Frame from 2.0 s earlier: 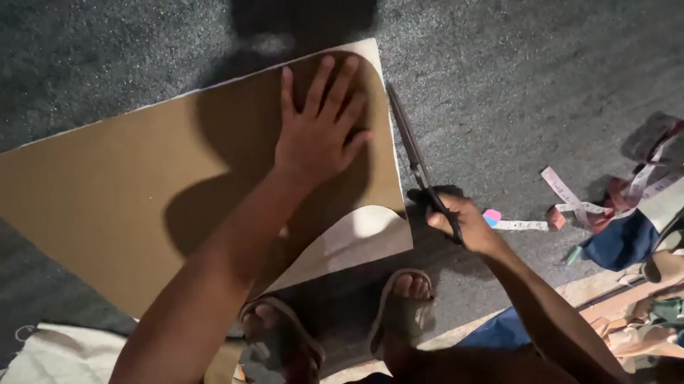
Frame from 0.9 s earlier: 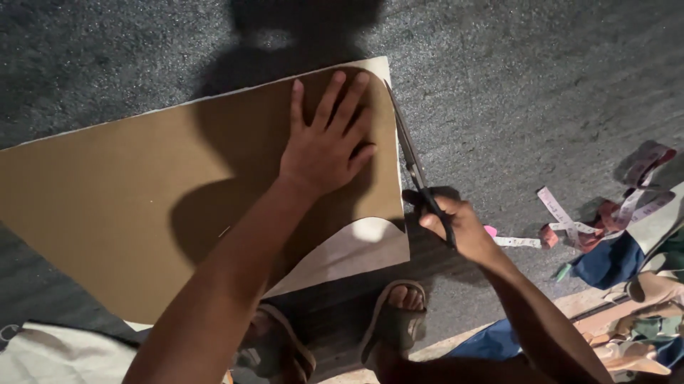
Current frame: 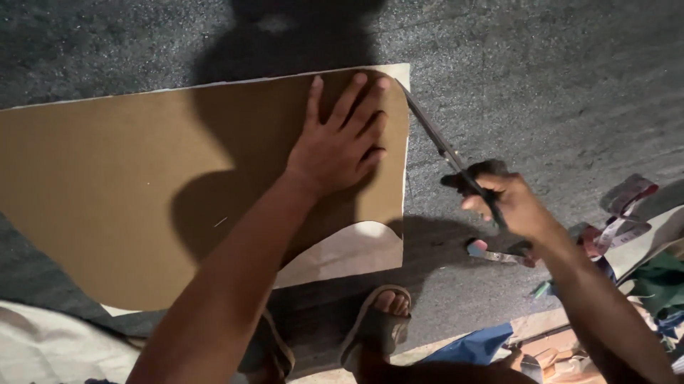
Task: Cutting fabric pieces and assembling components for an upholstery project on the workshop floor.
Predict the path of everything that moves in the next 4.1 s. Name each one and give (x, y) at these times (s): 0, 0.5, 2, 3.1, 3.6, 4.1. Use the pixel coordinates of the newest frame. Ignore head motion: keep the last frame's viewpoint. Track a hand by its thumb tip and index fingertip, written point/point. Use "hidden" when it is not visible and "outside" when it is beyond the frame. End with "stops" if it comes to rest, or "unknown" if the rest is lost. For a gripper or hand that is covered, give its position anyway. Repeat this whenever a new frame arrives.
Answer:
black-handled tailor scissors: (454, 160) (462, 138) (485, 90) (561, 184) stops
brown fabric template piece with white backing: (208, 187) (208, 187) (208, 187) (259, 147) (31, 240) hidden
left hand: (385, 152)/(381, 115) (381, 150)/(373, 120) (378, 162)/(375, 121) (339, 239)/(352, 218) outside unknown
right hand: (461, 204)/(449, 182) (484, 182)/(475, 172) (517, 137)/(526, 124) (454, 214)/(481, 191) (466, 140)/(508, 118) (470, 153)/(498, 127)

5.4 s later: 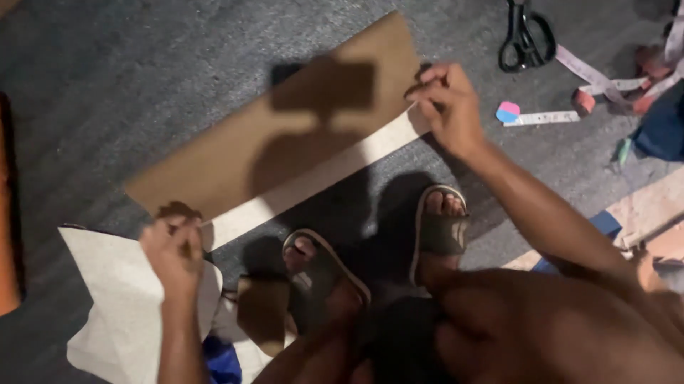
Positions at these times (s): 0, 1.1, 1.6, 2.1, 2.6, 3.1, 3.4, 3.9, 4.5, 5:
black-handled tailor scissors: (523, 23) (523, 23) (523, 23) (523, 23) (523, 23) (523, 23) (523, 23) (523, 23) (465, 10) (448, 39)
brown fabric panel with blue-marked white backing: (289, 144) (305, 146) (292, 126) (297, 128) (293, 132) (305, 130) (303, 136) (297, 135) (278, 137) (278, 137)
left hand: (191, 228)/(195, 221) (191, 205)/(177, 197) (220, 230)/(209, 228) (223, 231)/(209, 223) (227, 237)/(209, 228) (252, 187)/(231, 180) (362, 92)/(369, 72) (378, 87)/(385, 52) (377, 95)/(380, 52) (353, 89)/(352, 60)
right hand: (419, 102)/(412, 96) (416, 89)/(432, 86) (394, 58)/(409, 51) (406, 64)/(416, 64) (408, 67)/(415, 63) (405, 80)/(412, 75) (409, 88)/(414, 84) (414, 73)/(421, 72) (484, 19)/(489, 11) (444, 64)/(465, 59)

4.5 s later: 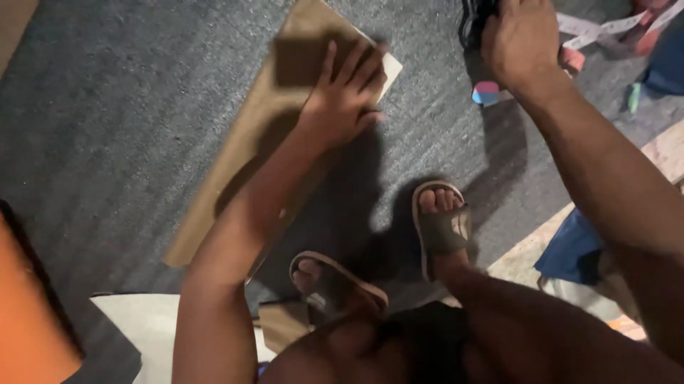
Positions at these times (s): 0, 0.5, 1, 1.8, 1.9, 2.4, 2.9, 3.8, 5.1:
black-handled tailor scissors: (478, 16) (458, 53) (353, 191) (310, 181) (311, 182) (311, 176) (316, 174) (340, 161) (351, 126)
left hand: (382, 113)/(383, 66) (356, 105)/(352, 74) (363, 120)/(373, 92) (344, 119)/(351, 88) (345, 121)/(351, 88) (344, 122)/(352, 89) (339, 123)/(344, 93) (341, 124)/(336, 100) (343, 123)/(336, 100)
right hand: (498, 20)/(503, 11) (454, 74)/(476, 65) (351, 219)/(345, 231) (309, 194)/(304, 208) (311, 193)/(306, 207) (321, 187)/(317, 203) (341, 189)/(340, 202) (380, 183)/(384, 196) (408, 154)/(414, 161)

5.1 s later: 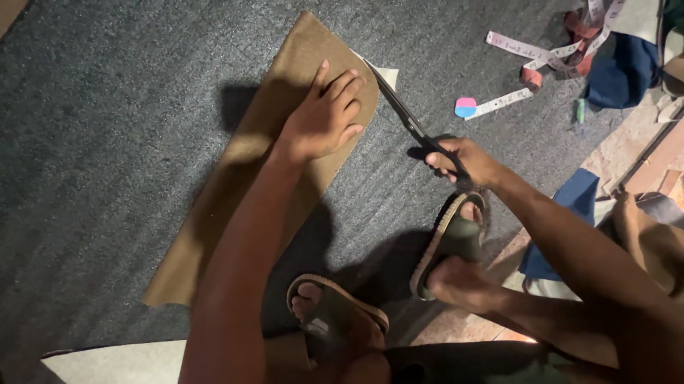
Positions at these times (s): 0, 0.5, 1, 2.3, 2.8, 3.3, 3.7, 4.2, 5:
black-handled tailor scissors: (415, 126) (408, 116) (407, 109) outside stops
brown fabric panel with blue-marked white backing: (267, 171) (267, 171) (267, 171) (171, 186) (253, 173) outside outside (346, 135) (299, 91)
left hand: (361, 130)/(353, 107) (359, 134)/(351, 110) (359, 133)/(354, 108) (562, 286)/(537, 243) (328, 159)/(277, 99) outside outside (325, 302)/(331, 289) (238, 157)/(190, 152)
right hand: (427, 158)/(429, 165) (424, 148)/(431, 156) (417, 138)/(429, 150) (232, 187)/(236, 183) (273, 121)/(252, 109) outside outside (495, 185)/(488, 180) (412, 79)/(422, 36)

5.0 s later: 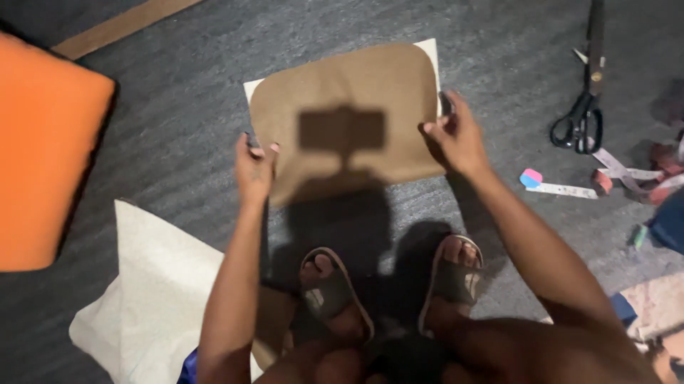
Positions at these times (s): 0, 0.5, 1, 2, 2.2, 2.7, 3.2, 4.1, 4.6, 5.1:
black-handled tailor scissors: (591, 85) (591, 85) (591, 85) (591, 85) (591, 85) (591, 85) (591, 85) (572, 58) (449, 139) (438, 128)
brown fabric panel with blue-marked white backing: (347, 123) (349, 136) (338, 122) (331, 131) (331, 133) (331, 131) (331, 117) (325, 135) stops
left hand: (276, 150)/(245, 136) (274, 173)/(252, 157) (259, 124)/(249, 104) (257, 129)/(245, 114) (256, 133)/(244, 119) (257, 132)/(244, 118) (383, 100)/(380, 82) (401, 100)/(393, 93) (397, 103)/(389, 89) (395, 103)/(388, 85)
right hand: (428, 127)/(446, 97) (428, 164)/(440, 130) (422, 117)/(421, 98) (411, 100)/(412, 84) (410, 100)/(411, 85) (408, 99)/(408, 83) (409, 101)/(409, 83) (566, 109)/(578, 108) (470, 191)/(474, 196) (455, 183)/(453, 180)

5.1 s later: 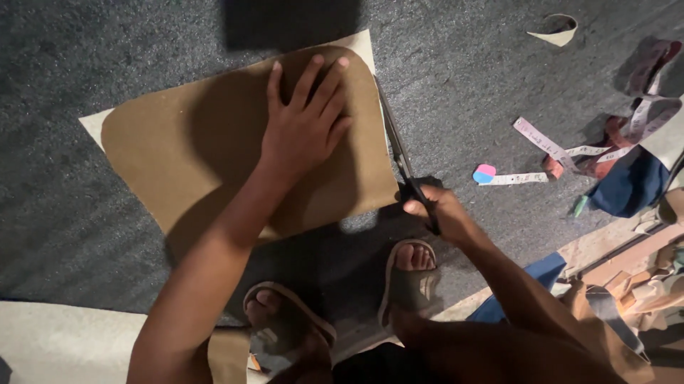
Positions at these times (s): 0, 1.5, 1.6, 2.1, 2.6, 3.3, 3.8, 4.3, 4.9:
black-handled tailor scissors: (403, 162) (417, 124) (418, 118) (432, 101) (439, 86) (434, 80) (431, 66) (429, 42) (493, 24)
small white fabric corner offcut: hidden hidden hidden hidden hidden (347, 35) (347, 35) (347, 35) outside
right hand: (406, 208)/(401, 199) (432, 167)/(420, 150) (438, 164)/(424, 146) (457, 146)/(451, 135) (465, 128)/(456, 111) (473, 122)/(463, 108) (478, 105)/(474, 89) (476, 80)/(467, 66) (470, 63)/(470, 84)

